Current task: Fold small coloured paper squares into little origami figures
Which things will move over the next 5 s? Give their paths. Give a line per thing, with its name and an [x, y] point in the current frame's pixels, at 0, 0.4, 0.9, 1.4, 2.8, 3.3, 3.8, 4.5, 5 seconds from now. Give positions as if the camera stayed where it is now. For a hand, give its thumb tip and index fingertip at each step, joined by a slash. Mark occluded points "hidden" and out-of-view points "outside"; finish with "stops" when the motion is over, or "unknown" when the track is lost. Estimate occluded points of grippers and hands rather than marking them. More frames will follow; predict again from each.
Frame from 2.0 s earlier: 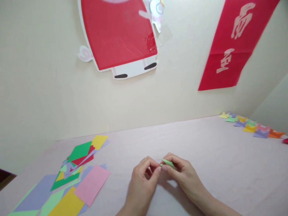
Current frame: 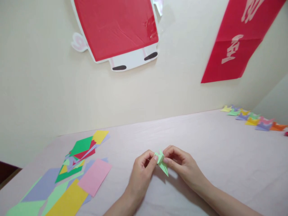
light green origami crane: [161, 161] [162, 159] [160, 152] [162, 155] [167, 165] [165, 163] [165, 165] [163, 160] [161, 158]
left hand: [160, 157]/[158, 167] [164, 159]/[160, 168] [161, 158]/[159, 158] [162, 159]/[156, 157] [167, 165]/[169, 172] [169, 166]/[170, 173] [169, 169]/[165, 179] [165, 165]/[165, 171] [162, 163]/[166, 168]
right hand: [163, 160]/[165, 163] [164, 157]/[167, 154] [163, 157]/[163, 160] [163, 157]/[167, 156] [165, 156]/[169, 165] [166, 155]/[166, 162] [165, 157]/[170, 170] [168, 156]/[168, 160] [166, 159]/[165, 162]

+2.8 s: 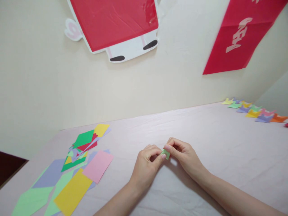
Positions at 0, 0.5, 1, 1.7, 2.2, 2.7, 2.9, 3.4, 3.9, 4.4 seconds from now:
light green origami crane: [166, 154] [164, 152] [164, 154] [162, 149] [160, 147] [161, 150] [162, 148] [180, 140] [285, 121] [275, 122]
left hand: [166, 155]/[168, 161] [168, 155]/[168, 162] [168, 157]/[163, 167] [164, 155]/[164, 160] [162, 153]/[165, 157] [160, 152]/[164, 160] [160, 149]/[164, 158] [162, 154]/[164, 150] [162, 153]/[165, 153] [163, 152]/[166, 153]
right hand: [164, 146]/[168, 154] [165, 145]/[165, 151] [164, 147]/[169, 159] [167, 146]/[167, 149] [165, 148]/[164, 151] [163, 151]/[163, 153] [166, 148]/[167, 154] [185, 140]/[185, 143] [285, 123]/[287, 124] [276, 125]/[280, 126]

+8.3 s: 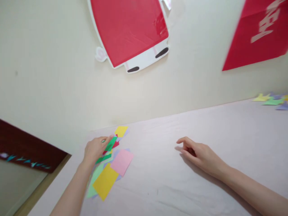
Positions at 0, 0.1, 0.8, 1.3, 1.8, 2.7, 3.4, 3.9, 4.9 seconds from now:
dark green paper square: [111, 144] [108, 144] [107, 148] [105, 150] stops
red paper square: hidden hidden hidden hidden [109, 133] [186, 161] [188, 163] stops
left hand: [112, 136]/[110, 141] [112, 134]/[109, 135] [110, 139]/[109, 138] [110, 138]/[111, 136] [112, 132]/[109, 134] [185, 171]/[185, 173] [192, 196]/[186, 169] [200, 201]/[188, 172] [199, 198]/[191, 173]
right hand: [182, 149]/[178, 146] [181, 149]/[177, 146] [181, 149]/[178, 145] [182, 147]/[178, 145] [182, 148]/[178, 146] [189, 161]/[183, 161] [195, 160]/[194, 161] [192, 156]/[192, 161] [193, 155]/[190, 160]

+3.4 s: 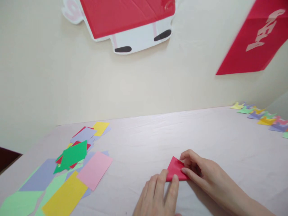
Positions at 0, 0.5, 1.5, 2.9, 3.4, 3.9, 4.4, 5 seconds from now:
red paper square: [176, 169] [177, 169] [175, 170] [178, 169] [179, 169] [180, 168] [178, 171] [181, 180]
left hand: [177, 208]/[174, 177] [188, 215]/[176, 180] [185, 211]/[179, 181] [181, 206]/[177, 182] [178, 204]/[176, 182] [190, 210]/[178, 182] [165, 203]/[161, 187] [169, 191]/[176, 174]
right hand: [184, 167]/[183, 168] [181, 162]/[180, 167] [182, 161]/[179, 167] [190, 174]/[178, 165] [207, 173]/[182, 164] [186, 171]/[177, 159] [186, 176]/[178, 159] [189, 174]/[190, 185]

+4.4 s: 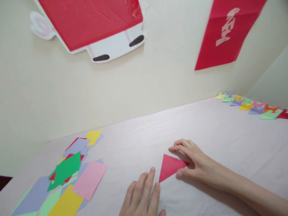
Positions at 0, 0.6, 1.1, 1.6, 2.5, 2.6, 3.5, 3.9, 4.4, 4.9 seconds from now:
red paper square: [170, 166] [173, 175] [171, 175] [168, 168] stops
left hand: [160, 200]/[156, 185] [163, 188]/[168, 170] [165, 191]/[168, 177] [173, 203]/[164, 174] [174, 199]/[167, 174] [174, 199]/[167, 174] [174, 199]/[168, 175] [167, 193]/[159, 179] [172, 200]/[163, 180] [171, 189]/[170, 175]
right hand: [178, 170]/[170, 155] [179, 168]/[180, 178] [180, 171]/[178, 180] [175, 169]/[171, 172] [176, 163]/[169, 168] [176, 163]/[169, 168] [176, 163]/[170, 168] [176, 162]/[171, 168] [169, 170]/[168, 165] [185, 170]/[171, 166]

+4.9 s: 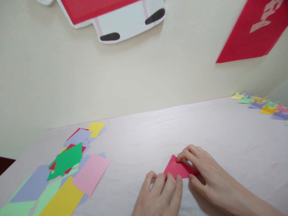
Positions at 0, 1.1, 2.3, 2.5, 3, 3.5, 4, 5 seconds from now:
red paper square: [177, 169] [175, 172] [167, 171] stops
left hand: [181, 195]/[179, 178] [166, 185]/[168, 162] unknown
right hand: [196, 175]/[179, 168] [185, 176]/[178, 169] [171, 164]/[171, 168] [172, 163]/[168, 165] [170, 160]/[168, 165] [169, 160]/[168, 167] [170, 161]/[168, 167] [186, 172]/[167, 159]

